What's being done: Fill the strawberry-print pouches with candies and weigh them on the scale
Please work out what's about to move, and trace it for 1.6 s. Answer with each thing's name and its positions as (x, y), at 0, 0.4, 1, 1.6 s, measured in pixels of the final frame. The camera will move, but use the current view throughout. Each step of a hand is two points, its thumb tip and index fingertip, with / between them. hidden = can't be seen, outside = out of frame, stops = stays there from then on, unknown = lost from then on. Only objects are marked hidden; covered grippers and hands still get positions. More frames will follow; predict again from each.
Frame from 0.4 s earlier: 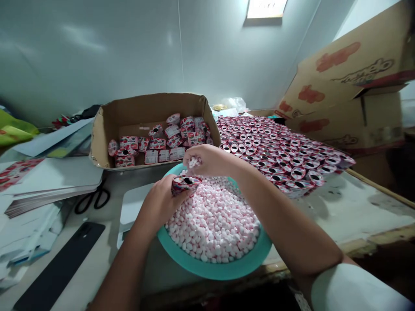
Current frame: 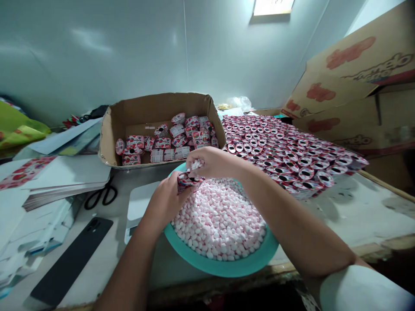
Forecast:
left hand: (194, 186)/(187, 180) (192, 185)/(181, 177) (190, 184)/(178, 177) (190, 184)/(177, 178)
right hand: (192, 174)/(189, 170) (191, 167)/(185, 165) (199, 156)/(193, 157) (195, 180)/(186, 177)

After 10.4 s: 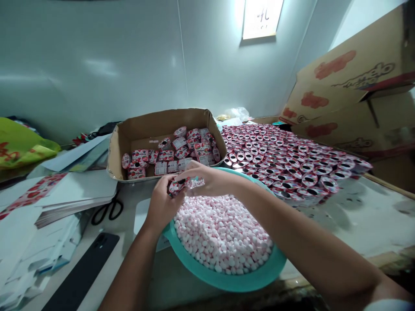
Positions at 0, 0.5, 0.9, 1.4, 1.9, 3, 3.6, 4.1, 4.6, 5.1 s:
strawberry-print pouch: (176, 186) (180, 185) (178, 185) (180, 184) (180, 183) (188, 191) (184, 192) stops
handful of pink and white candies: hidden hidden hidden hidden hidden (198, 168) (192, 175) (190, 175) (191, 176) hidden
left hand: (186, 187)/(179, 177) (186, 189)/(182, 176) (188, 187)/(181, 175) (188, 187)/(181, 175) (187, 186)/(179, 175) (195, 196)/(192, 183) (189, 196)/(187, 185) stops
right hand: (188, 188)/(178, 179) (188, 179)/(182, 176) (184, 182)/(178, 186) (183, 178)/(181, 174) (207, 207)/(203, 192) (193, 176)/(191, 173) (182, 182)/(181, 179) stops

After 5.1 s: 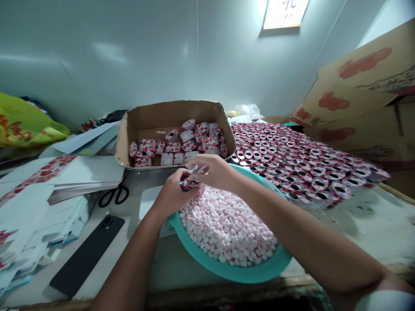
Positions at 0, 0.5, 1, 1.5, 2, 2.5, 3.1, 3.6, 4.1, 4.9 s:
left hand: (197, 188)/(193, 178) (197, 188)/(192, 176) (198, 185)/(189, 168) (198, 184)/(189, 169) stops
right hand: (192, 177)/(188, 171) (190, 169)/(188, 168) (207, 168)/(200, 170) (204, 172)/(198, 175) (201, 173)/(195, 177) (199, 172)/(192, 177) (212, 164)/(205, 164) (218, 179)/(208, 179) (218, 180)/(212, 183) (218, 183)/(217, 187)

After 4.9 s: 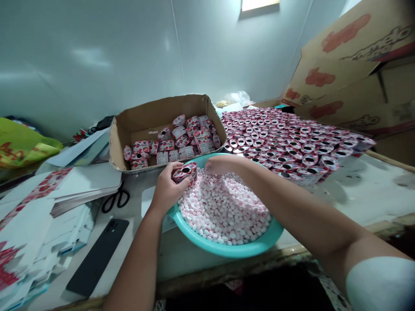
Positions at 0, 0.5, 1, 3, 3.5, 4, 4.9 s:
left hand: (189, 177)/(183, 166) (190, 177)/(183, 165) (190, 177)/(183, 165) (191, 178)/(184, 165) (191, 177)/(184, 165) (185, 171)/(174, 160) (189, 175)/(182, 163)

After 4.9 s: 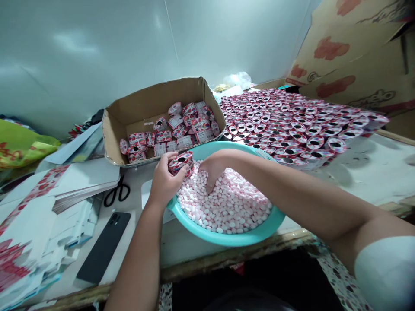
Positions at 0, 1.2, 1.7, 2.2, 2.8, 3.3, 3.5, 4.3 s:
strawberry-print pouch: (180, 163) (187, 170) (185, 170) (182, 171) (183, 171) (186, 169) stops
handful of pink and white candies: hidden (190, 142) (185, 148) (184, 151) (185, 152) hidden hidden hidden
left hand: (186, 166)/(178, 154) (195, 175)/(180, 175) (193, 174)/(180, 175) (190, 174)/(178, 175) (188, 174)/(178, 175) (191, 172)/(177, 174) stops
right hand: (214, 196)/(203, 182) (177, 148)/(183, 148) (173, 154)/(178, 153) (172, 155)/(178, 158) (174, 153)/(176, 153) (178, 141)/(178, 140) (181, 132)/(183, 132) (202, 159)/(199, 160)

